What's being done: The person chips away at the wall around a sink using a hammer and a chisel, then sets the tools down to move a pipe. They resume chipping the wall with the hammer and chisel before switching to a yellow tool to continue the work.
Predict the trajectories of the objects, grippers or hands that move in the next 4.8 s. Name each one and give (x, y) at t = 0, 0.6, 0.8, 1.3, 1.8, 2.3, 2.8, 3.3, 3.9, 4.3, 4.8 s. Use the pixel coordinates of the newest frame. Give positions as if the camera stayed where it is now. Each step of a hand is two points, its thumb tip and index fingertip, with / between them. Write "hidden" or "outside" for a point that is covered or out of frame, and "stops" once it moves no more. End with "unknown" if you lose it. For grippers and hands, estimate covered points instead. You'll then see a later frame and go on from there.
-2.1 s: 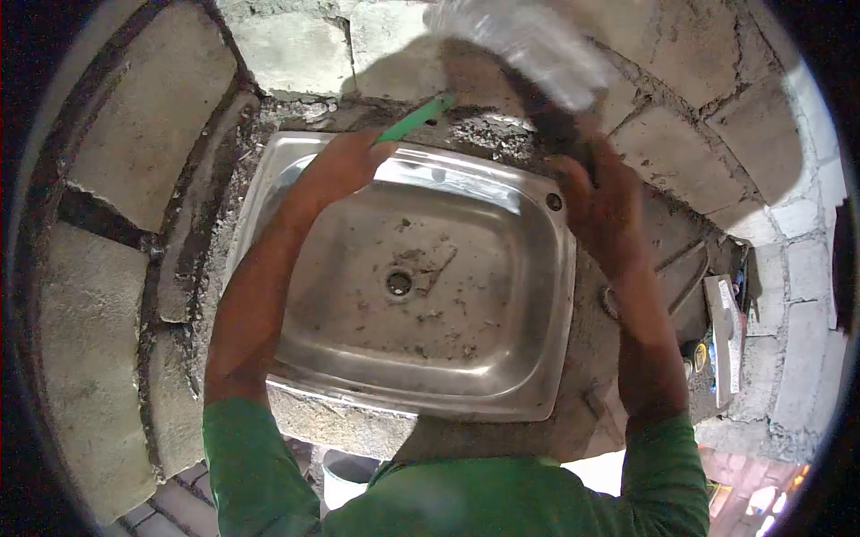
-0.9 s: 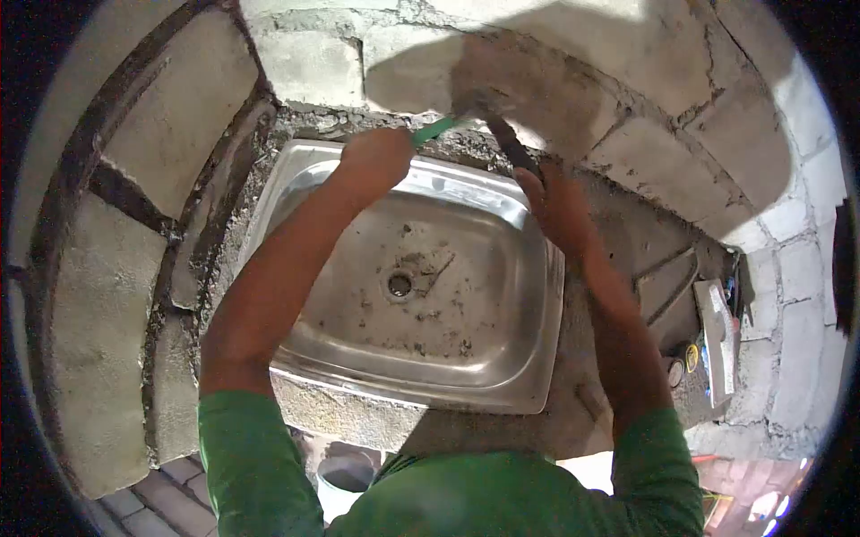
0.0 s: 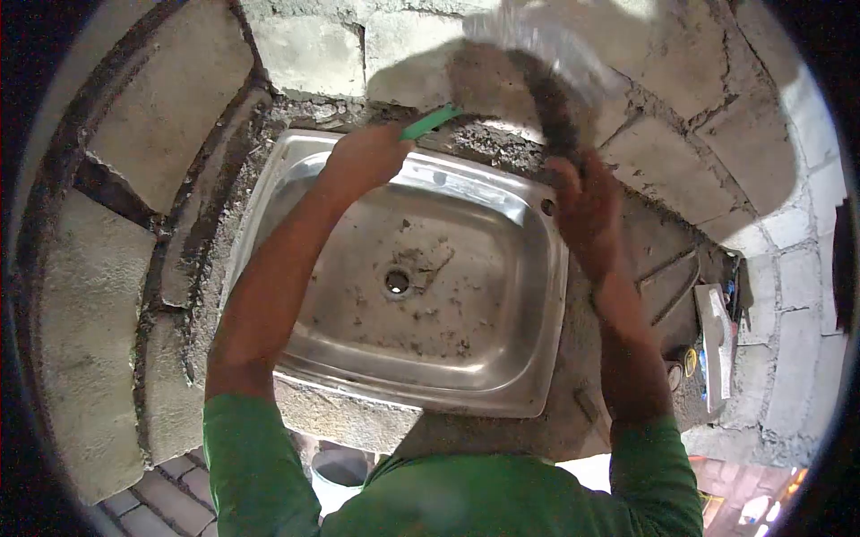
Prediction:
claw hammer with black handle: (558, 124) (515, 146) (531, 133) (620, 160) (622, 213) (620, 209) (561, 134) (526, 147) (534, 131) (572, 138) (536, 126)
green-handled chisel: (414, 130) (416, 131) (422, 158) (429, 158) (404, 142) (411, 141) (410, 140) (411, 140) (398, 164) (408, 135) (410, 123)
left hand: (404, 146)/(391, 142) (407, 147)/(392, 144) (430, 167)/(415, 172) (434, 176)/(423, 175) (403, 164)/(403, 167) (405, 154)/(392, 166) (408, 155)/(389, 163) (407, 159)/(390, 162) (402, 166)/(399, 182) (402, 146)/(383, 157) (400, 139)/(383, 141)
right hand: (544, 170)/(556, 159) (526, 157)/(539, 154) (535, 162)/(543, 170) (611, 217)/(610, 210) (625, 254)/(619, 261) (623, 250)/(617, 259) (563, 166)/(575, 166) (530, 163)/(547, 165) (539, 159)/(548, 161) (573, 174)/(578, 171) (534, 158)/(548, 153)

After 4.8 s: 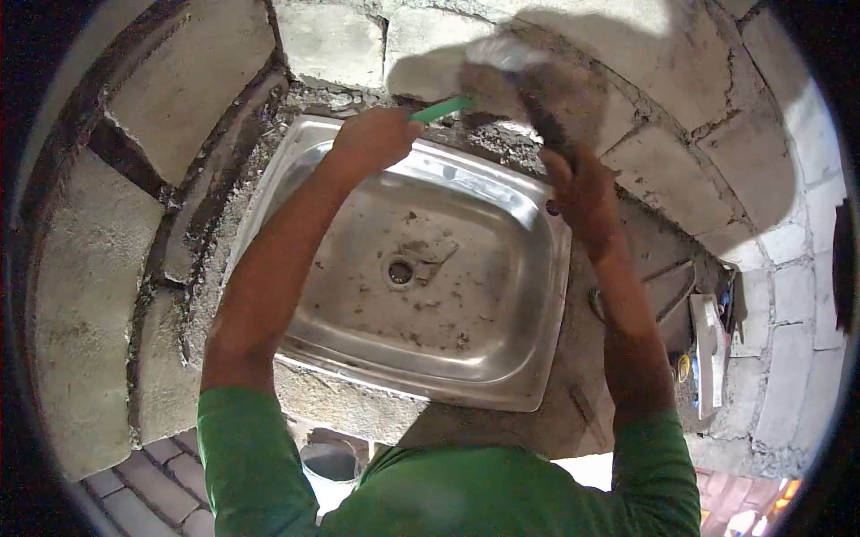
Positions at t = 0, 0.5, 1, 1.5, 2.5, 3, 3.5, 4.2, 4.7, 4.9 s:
claw hammer with black handle: (548, 126) (605, 110) (554, 123) (577, 115) (721, 75) (758, 81) (616, 306) (598, 368) stops
green-handled chisel: (426, 115) (414, 117) (422, 114) (426, 115) (424, 116) (423, 119) (444, 153) (371, 248) (280, 299) (284, 284)
left hand: (416, 130)/(398, 131) (404, 128)/(384, 135) (414, 125)/(391, 133) (419, 126)/(397, 132) (417, 128)/(396, 137) (416, 143)/(401, 140) (449, 150)/(447, 160) (388, 290)/(348, 260) (274, 336)/(250, 325) (277, 324)/(259, 310)
right hand: (545, 155)/(558, 152) (599, 143)/(602, 136) (550, 145)/(557, 144) (562, 140)/(575, 143) (633, 119)/(625, 113) (695, 92)/(679, 92) (645, 355)/(652, 342) (690, 405)/(691, 397) (682, 425)/(682, 426) (720, 418)/(724, 414)

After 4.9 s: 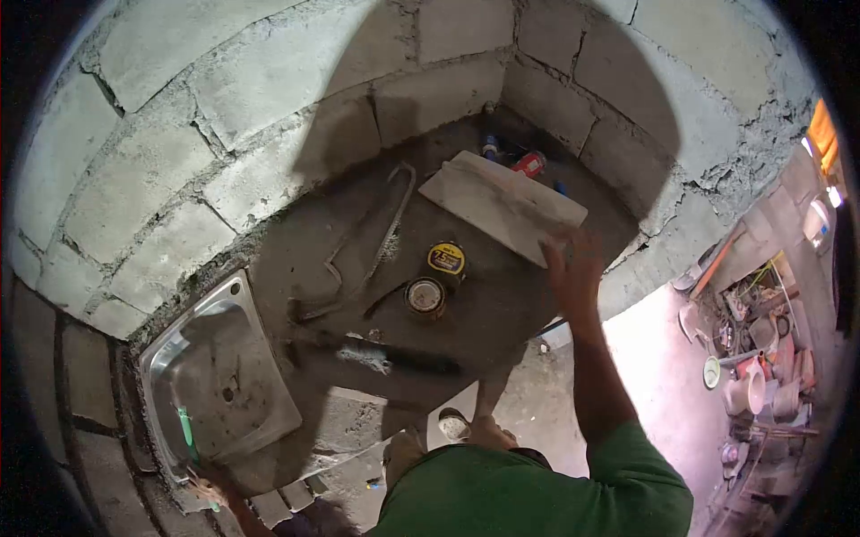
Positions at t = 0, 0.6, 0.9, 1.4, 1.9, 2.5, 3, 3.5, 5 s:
green-handled chisel: (189, 442) (192, 444) (189, 442) (190, 444) (190, 447) (194, 448) (190, 446) (189, 446) (150, 366)
rectangular wooden plastering float: (503, 207) (556, 170) (591, 211) (581, 229) stops
left hand: (203, 465)/(188, 462) (204, 466)/(193, 464) (203, 459)/(188, 460) (198, 462)/(186, 461) (206, 469)/(191, 465) (202, 460)/(194, 464) (198, 459)/(191, 463) (195, 459)/(187, 461) (153, 379)/(154, 381)
right hand: (539, 249)/(549, 237) (581, 173)/(591, 171) (614, 205)/(621, 208) (551, 177)/(558, 168) (434, 186)/(428, 178) (412, 230)/(410, 215) (366, 366)/(367, 341) (359, 365)/(363, 346) (332, 381)/(337, 354)

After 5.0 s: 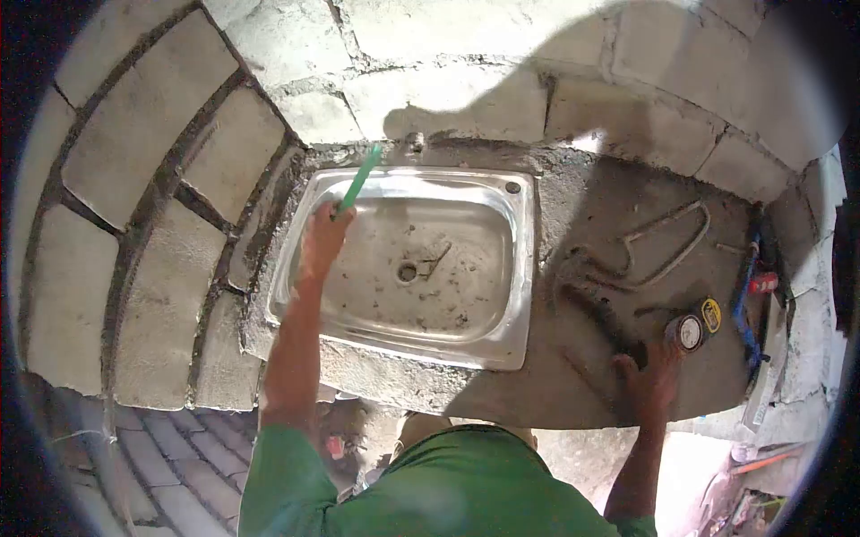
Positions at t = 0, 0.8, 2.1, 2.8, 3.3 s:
claw hammer with black handle: (601, 317) (629, 307) (463, 155) (460, 125) (477, 114)
green-handled chisel: (352, 193) (383, 153) (373, 156) (376, 154) (379, 152)
left hand: (347, 210)/(341, 211) (364, 162)/(362, 163) (367, 167)/(362, 166) stops
right hand: (618, 362)/(642, 343) (585, 365)/(587, 369) (422, 169)/(444, 172) (418, 161)/(438, 160) (424, 157)/(438, 143)

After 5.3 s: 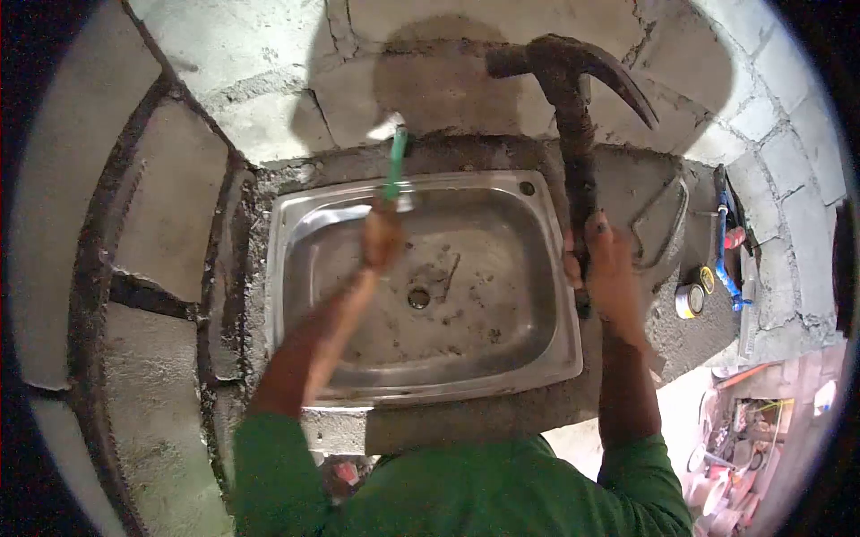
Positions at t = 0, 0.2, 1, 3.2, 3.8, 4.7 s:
claw hammer with black handle: (578, 168) (534, 175) (585, 229) (663, 284) (586, 191) (470, 147)
green-handled chisel: (392, 181) (413, 182) (379, 173) (386, 191) (374, 170) (365, 159)
left hand: (379, 218)/(383, 213) (419, 205)/(407, 197) (381, 195)/(375, 195) (391, 213)/(382, 218) (371, 184)/(355, 185) (361, 173)/(342, 183)
right hand: (561, 248)/(563, 235) (556, 220)/(531, 252) (582, 283)/(566, 300) (656, 327)/(621, 342) (589, 230)/(582, 228) (484, 175)/(495, 162)

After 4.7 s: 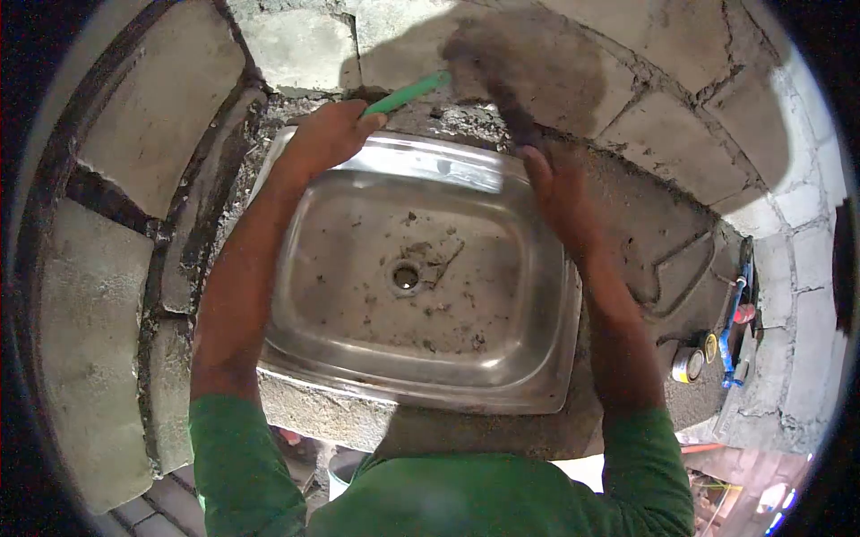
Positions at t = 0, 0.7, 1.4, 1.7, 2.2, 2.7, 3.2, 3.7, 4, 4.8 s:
claw hammer with black handle: (516, 121) (575, 120) (524, 105) (489, 94) (496, 69) outside (624, 85) (596, 119) (583, 131) (553, 122)
green-handled chisel: (390, 103) (401, 114) (396, 113) (394, 112) (395, 111) (395, 113) (380, 113) (407, 112) (412, 118) (414, 108)
left hand: (380, 117)/(356, 125) (395, 144)/(376, 151) (391, 134)/(368, 144) (392, 125)/(373, 132) (391, 129)/(370, 137) (391, 134)/(376, 140) (372, 137)/(354, 138) (394, 132)/(368, 133) (401, 138)/(372, 137) (400, 129)/(372, 130)
right hand: (524, 156)/(540, 147) (588, 156)/(581, 164) (537, 143)/(548, 149) (507, 120)/(522, 127) (513, 102)/(528, 96) (512, 40)/(532, 55) (624, 148)/(618, 150) (606, 168)/(602, 172) (586, 164)/(591, 165) (558, 157)/(570, 163)

